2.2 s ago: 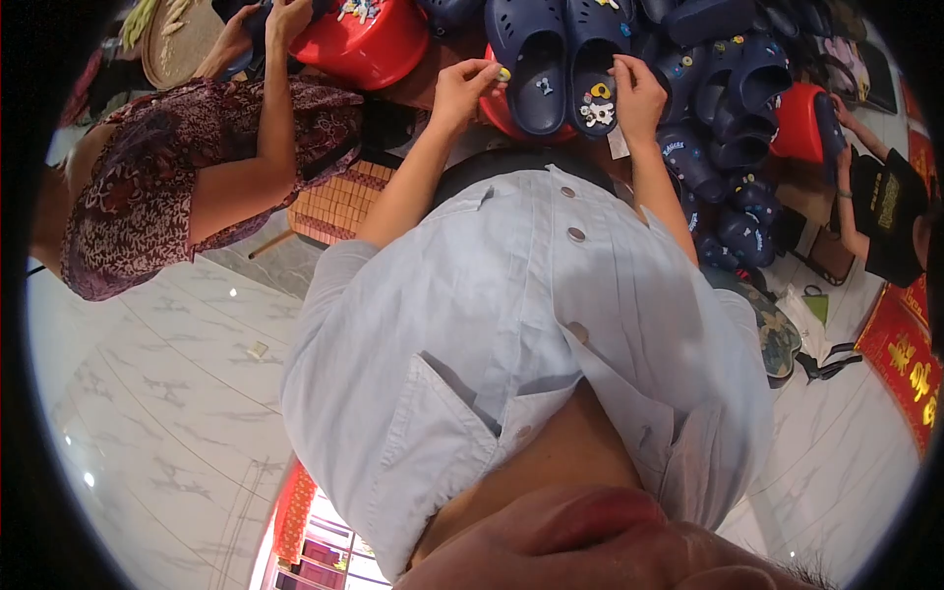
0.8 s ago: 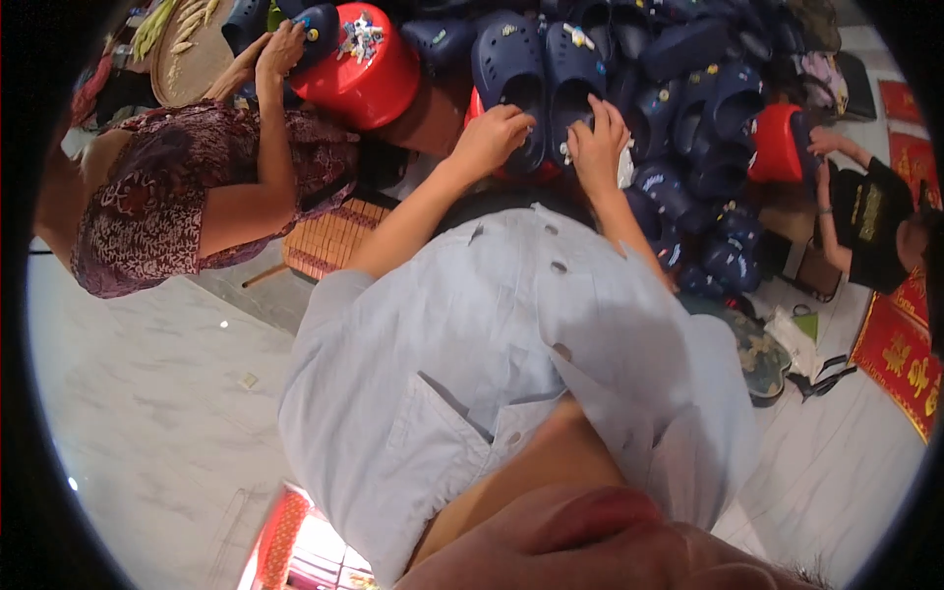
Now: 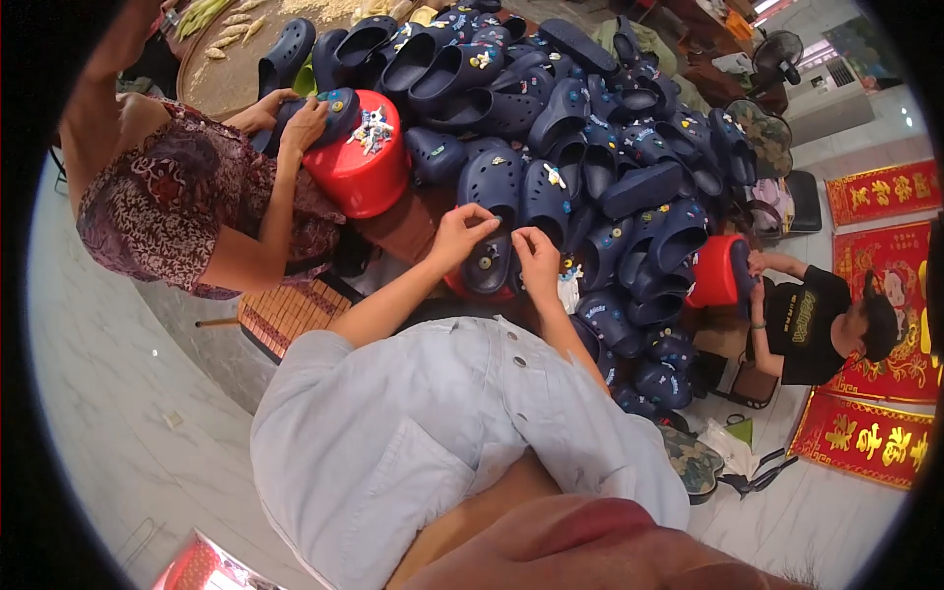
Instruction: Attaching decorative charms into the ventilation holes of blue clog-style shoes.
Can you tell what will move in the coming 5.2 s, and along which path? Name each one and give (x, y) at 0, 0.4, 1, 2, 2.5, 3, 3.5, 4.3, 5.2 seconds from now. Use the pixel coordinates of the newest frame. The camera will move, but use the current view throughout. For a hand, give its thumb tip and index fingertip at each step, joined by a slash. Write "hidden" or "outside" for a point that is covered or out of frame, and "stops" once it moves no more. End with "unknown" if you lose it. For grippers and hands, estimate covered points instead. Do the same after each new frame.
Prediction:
light blue lettering charm: (491, 248) (491, 248) (491, 248) (491, 248) (491, 248) (491, 248) (491, 248) (491, 248) (518, 215)
left hand: (496, 226)/(495, 224) (448, 191)/(444, 193) (473, 179)/(471, 175) (464, 191)/(474, 184) (470, 185)/(470, 177) (473, 190)/(465, 162) (469, 188)/(463, 165) (468, 199)/(466, 186) (484, 213)/(497, 188)
right hand: (515, 239)/(515, 233) (495, 232)/(504, 218) (506, 234)/(507, 222) (504, 232)/(504, 219) unknown

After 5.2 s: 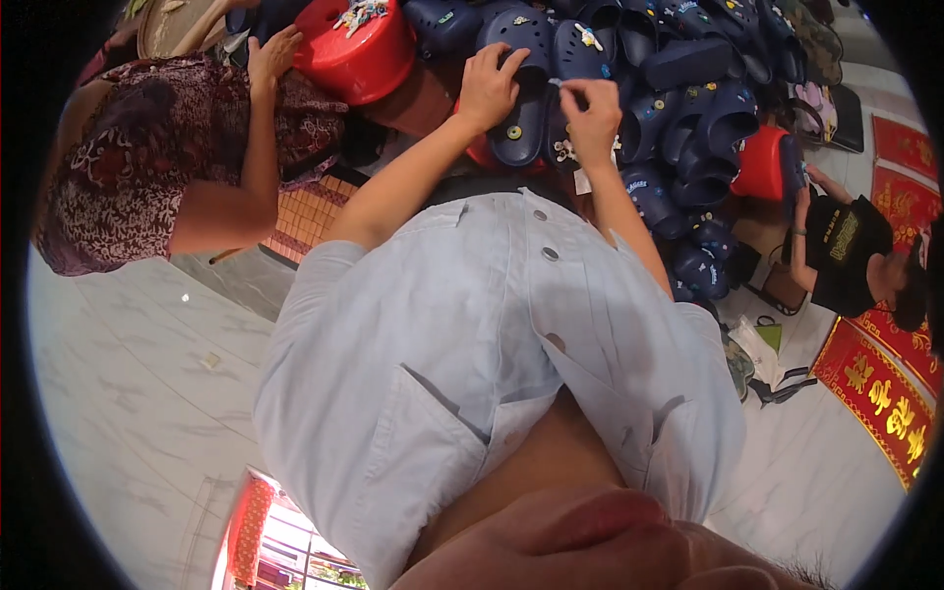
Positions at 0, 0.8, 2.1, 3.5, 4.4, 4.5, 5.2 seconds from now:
navy blue clog: (521, 81) (521, 79) (523, 98) (497, 71) (503, 66) stops
navy blue clog: (580, 74) (580, 74) (580, 74) (580, 74) (588, 97) stops
light blue lettering charm: (556, 81) (545, 35) (547, 46) stops
light blue lettering charm: hidden hidden hidden (592, 68) (561, 46) (561, 46) hidden
left hand: (514, 80)/(528, 53) (513, 83)/(531, 55) (515, 88)/(529, 58) (530, 119)/(538, 96) (540, 121)/(546, 98) stops
right hand: (565, 94)/(570, 90) (553, 42)/(551, 33) (585, 74)/(583, 65) (596, 79)/(598, 73) (565, 52)/(567, 46) (566, 50)/(568, 44) (561, 51)/(559, 38)

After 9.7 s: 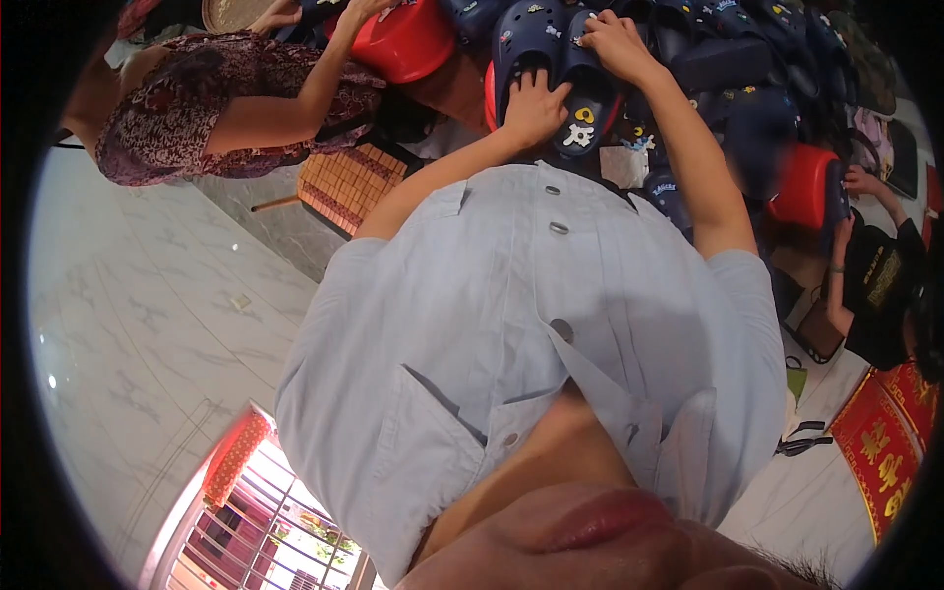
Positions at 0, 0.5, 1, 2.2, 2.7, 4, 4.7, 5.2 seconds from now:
round yellow-green charm: hidden hidden (521, 113) hidden (632, 85) (613, 73) stops
yellow heart charm: (584, 115) (584, 115) (584, 115) (584, 115) (584, 115) (584, 115) (584, 115) (585, 94)
left hand: (563, 110)/(570, 85) (564, 104)/(573, 81) (508, 86)/(519, 76) (540, 120)/(537, 98) (552, 115)/(572, 91) (561, 121)/(569, 101) stops
right hand: (601, 46)/(582, 41) (598, 57)/(591, 45) (646, 130)/(642, 119) (543, 129)/(537, 115) (625, 91)/(634, 85) (619, 93)/(615, 77) (626, 92)/(621, 77) (585, 125)/(582, 116)

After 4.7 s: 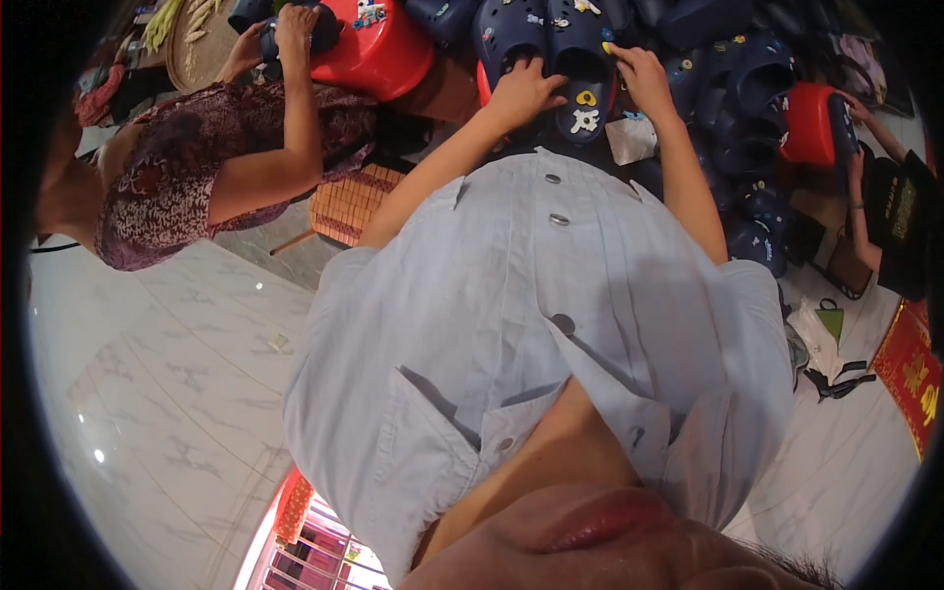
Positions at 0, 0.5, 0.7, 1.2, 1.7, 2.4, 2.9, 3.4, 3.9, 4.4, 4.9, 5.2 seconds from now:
yellow heart charm: (586, 99) (582, 78) (581, 68) (576, 44) (535, 8) (536, 10) (532, 14) (528, 20) (536, 9) (518, 11) (513, 18) (486, 47)
right hand: (620, 64)/(611, 50) (586, 105)/(581, 96) (589, 100)/(581, 87) (582, 45)/(584, 37) (535, 2)/outside (538, 5)/outside (533, 23)/outside (531, 21)/outside (537, 12)/outside (521, 13)/(526, 7) (519, 18)/(525, 11) (494, 49)/(500, 37)

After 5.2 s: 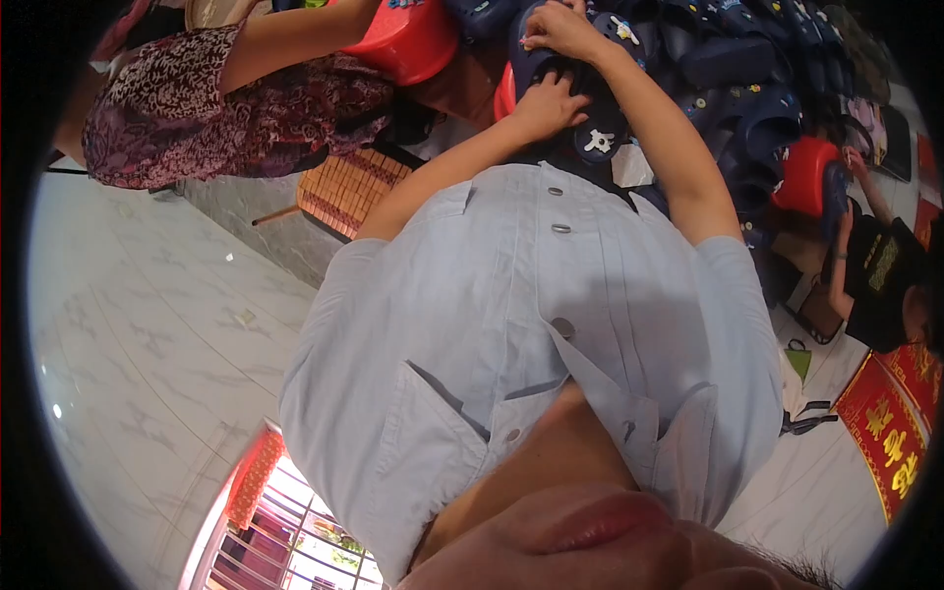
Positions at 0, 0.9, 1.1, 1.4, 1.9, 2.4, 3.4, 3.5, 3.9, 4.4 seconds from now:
navy blue clog: (537, 60) (532, 66) (535, 68) (535, 67) (553, 51) (557, 48) (563, 54) (563, 54) (561, 55) (589, 60)
navy blue clog: (606, 93) (606, 93) (606, 93) (606, 93) (606, 93) (606, 93) (606, 93) (606, 93) (605, 66) (631, 44)
yellow heart charm: (525, 44) (530, 52) (533, 50) (537, 48) (546, 44) stops
left hand: (585, 119)/(593, 102) (589, 117)/(596, 100) (589, 118)/(597, 100) (589, 117)/(598, 97) (590, 117)/(600, 99) (584, 116)/(598, 95) (562, 98)/(577, 86) (543, 80)/(555, 68) (476, 94)/(484, 79) (480, 128)/(484, 114)
right hand: (531, 49)/(539, 40) (545, 54)/(534, 47) (541, 60)/(537, 52) (538, 61)/(536, 55) (608, 55)/(606, 36) (608, 145)/(606, 129) (632, 130)/(628, 122) (624, 128)/(618, 120) (551, 84)/(580, 87) (609, 65)/(616, 68)

